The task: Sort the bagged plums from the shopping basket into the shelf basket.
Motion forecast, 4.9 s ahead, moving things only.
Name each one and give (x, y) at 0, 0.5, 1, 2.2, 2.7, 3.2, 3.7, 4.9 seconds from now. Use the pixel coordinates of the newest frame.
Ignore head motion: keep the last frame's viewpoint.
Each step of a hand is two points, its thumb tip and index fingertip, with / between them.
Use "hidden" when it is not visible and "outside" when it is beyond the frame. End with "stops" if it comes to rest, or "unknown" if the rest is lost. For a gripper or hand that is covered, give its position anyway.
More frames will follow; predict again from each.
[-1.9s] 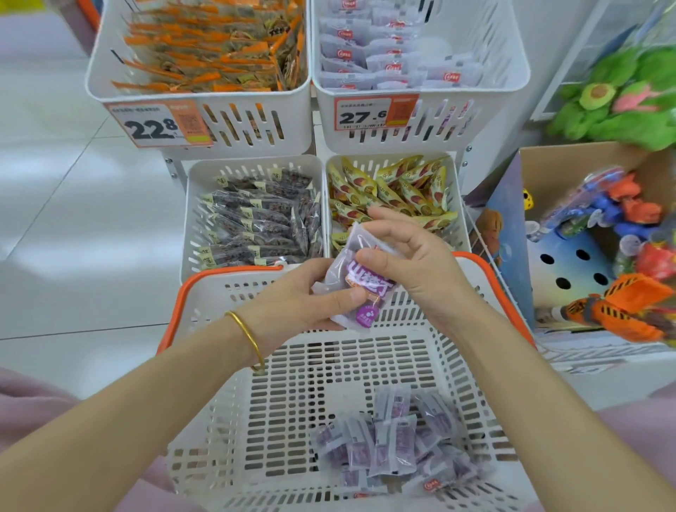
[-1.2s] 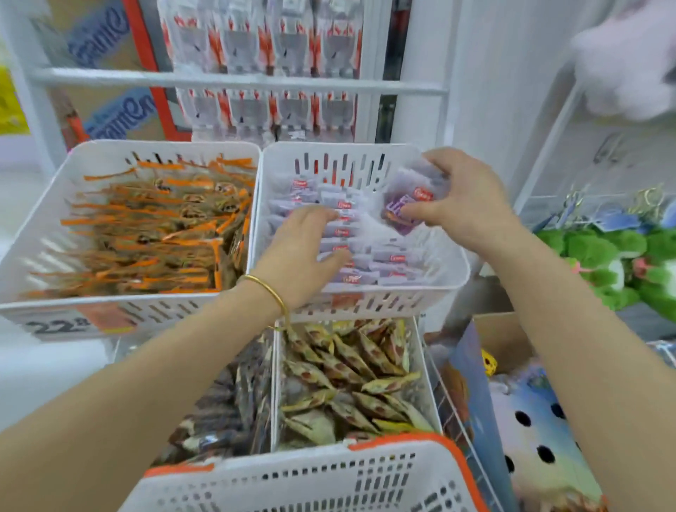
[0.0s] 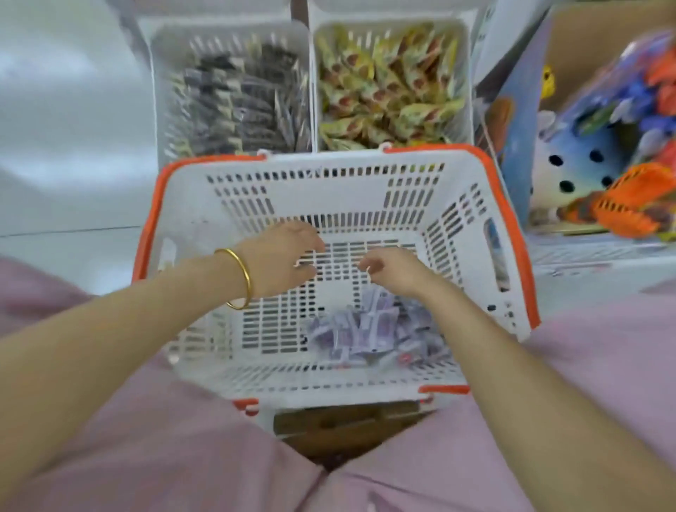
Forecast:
bunch of purple plum packets: (368, 330) (337, 340) (358, 333) (346, 206) (343, 182) (348, 163) outside hidden
left hand: (321, 261)/(330, 238) (323, 266)/(330, 251) (324, 267)/(328, 249) (311, 181)/(314, 181) (316, 162)/(328, 164) (341, 172)/(355, 146) outside (344, 234)/(355, 211)
right hand: (375, 271)/(359, 266) (332, 356)/(323, 325) (365, 328)/(352, 334) (391, 212)/(385, 195) (377, 162)/(365, 154) (359, 166)/(351, 130) outside (392, 201)/(363, 195)

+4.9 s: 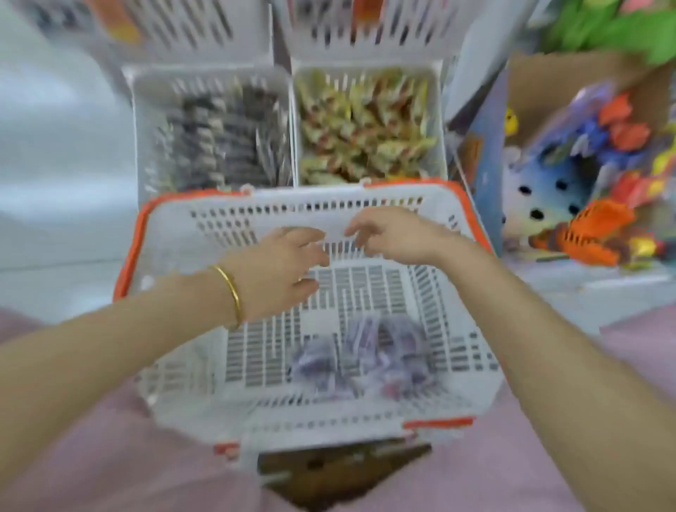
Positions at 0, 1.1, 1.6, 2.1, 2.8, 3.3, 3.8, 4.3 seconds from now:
bunch of purple plum packets: (314, 359) (289, 364) (293, 338) (323, 235) (324, 220) (325, 216) outside outside
left hand: (323, 273)/(334, 249) (287, 297)/(294, 282) (285, 281)/(289, 264) (330, 268)/(320, 217) (302, 220)/(305, 209) (355, 229)/(338, 216) outside outside
right hand: (370, 237)/(342, 232) (287, 358)/(293, 338) (293, 347)/(298, 335) (326, 215)/(322, 222) (362, 190)/(354, 202) (336, 176)/(346, 181) outside outside

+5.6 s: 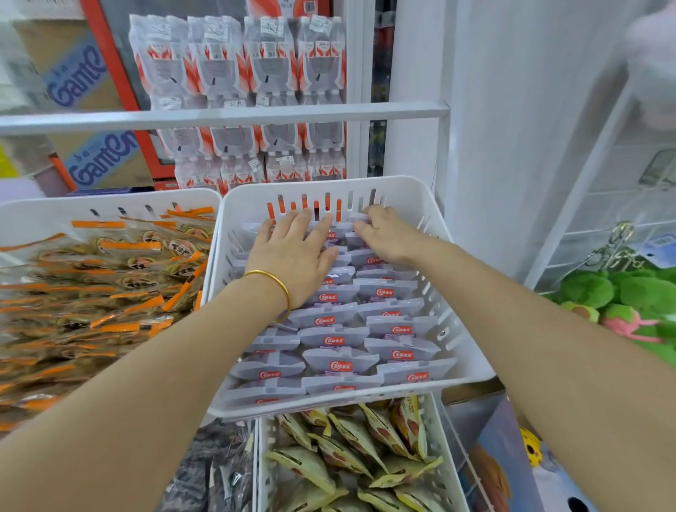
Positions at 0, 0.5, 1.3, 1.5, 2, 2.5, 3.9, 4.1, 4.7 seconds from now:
bunch of purple plum packets: (354, 230) (373, 220) stops
bunch of purple plum packets: outside outside outside outside outside outside outside outside (418, 361)
left hand: (332, 244)/(327, 210) outside outside outside outside outside outside outside (459, 488)/(401, 346)
right hand: (354, 220)/(359, 212) outside/(424, 453) outside outside outside outside outside outside (427, 458)/(429, 376)

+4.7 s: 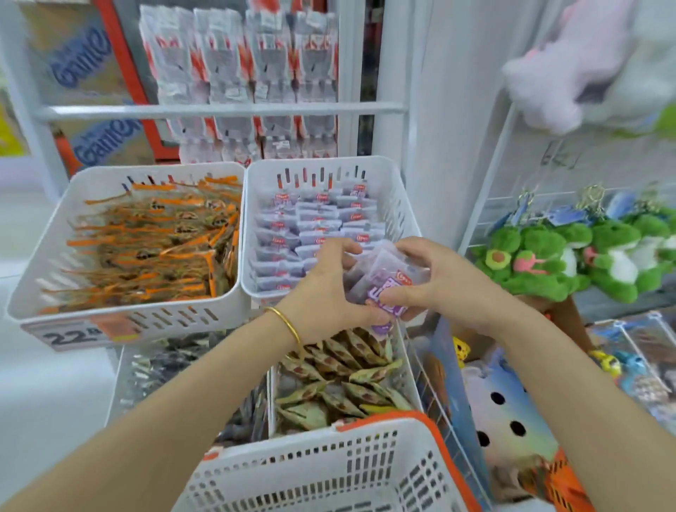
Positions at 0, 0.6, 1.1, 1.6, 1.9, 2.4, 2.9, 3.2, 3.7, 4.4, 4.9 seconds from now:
bunch of purple plum packets: (382, 281) (404, 232) (414, 233) (422, 236) (427, 219) (392, 230) (387, 238) (392, 233) (388, 235) hidden hidden
left hand: (390, 311)/(364, 247) (395, 232)/(395, 223) (394, 205)/(407, 226) (389, 203)/(403, 222) (368, 229)/(377, 221) (366, 247)/(370, 229) (368, 247)/(371, 228) (367, 248)/(370, 228) (366, 250)/(368, 229) outside outside
right hand: (374, 295)/(378, 258) (396, 234)/(403, 181) (404, 222)/(435, 217) (432, 214)/(444, 226) (448, 194)/(452, 206) (405, 202)/(416, 205) (400, 219)/(400, 210) (400, 217)/(400, 197) (398, 240)/(391, 243) outside outside

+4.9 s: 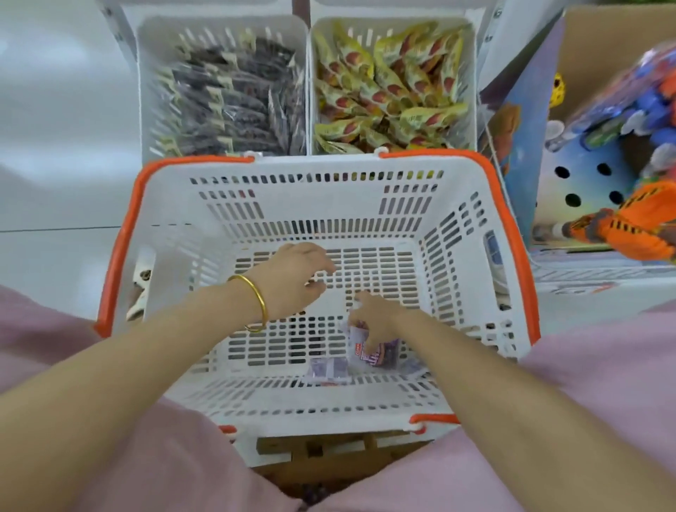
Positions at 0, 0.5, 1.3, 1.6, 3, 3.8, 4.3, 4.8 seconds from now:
bunch of purple plum packets: (373, 345) (370, 246) (400, 75) outside outside outside outside outside
left hand: (323, 279)/(336, 265) (338, 205)/(336, 201) (401, 133)/(371, 3) outside outside outside outside outside
right hand: (366, 350)/(357, 330) (374, 238)/(388, 225) (401, 86)/outside outside outside outside outside outside

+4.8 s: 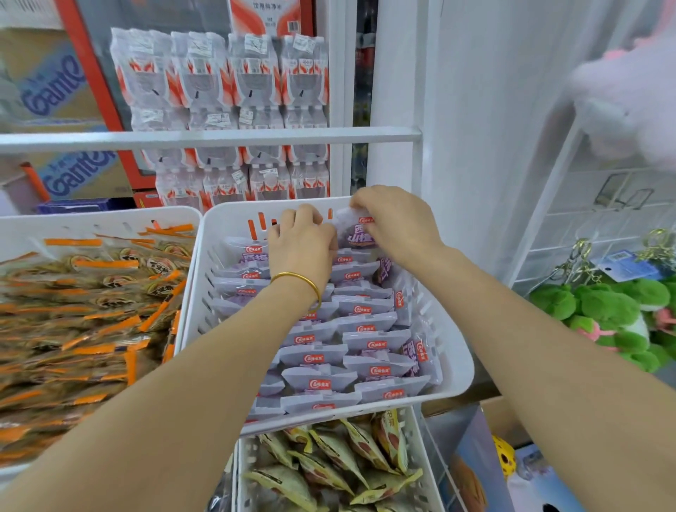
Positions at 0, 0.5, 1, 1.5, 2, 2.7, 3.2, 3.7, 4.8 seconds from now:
bunch of purple plum packets: (355, 228) (355, 237) (363, 240) (355, 238) stops
left hand: (329, 244)/(329, 242) (312, 231)/(316, 230) (308, 238)/(312, 229) (339, 262)/(327, 222) outside outside outside outside outside
right hand: (377, 214)/(356, 202) (384, 223)/(366, 217) (385, 227)/(371, 219) (395, 258)/(370, 230) outside outside outside outside outside

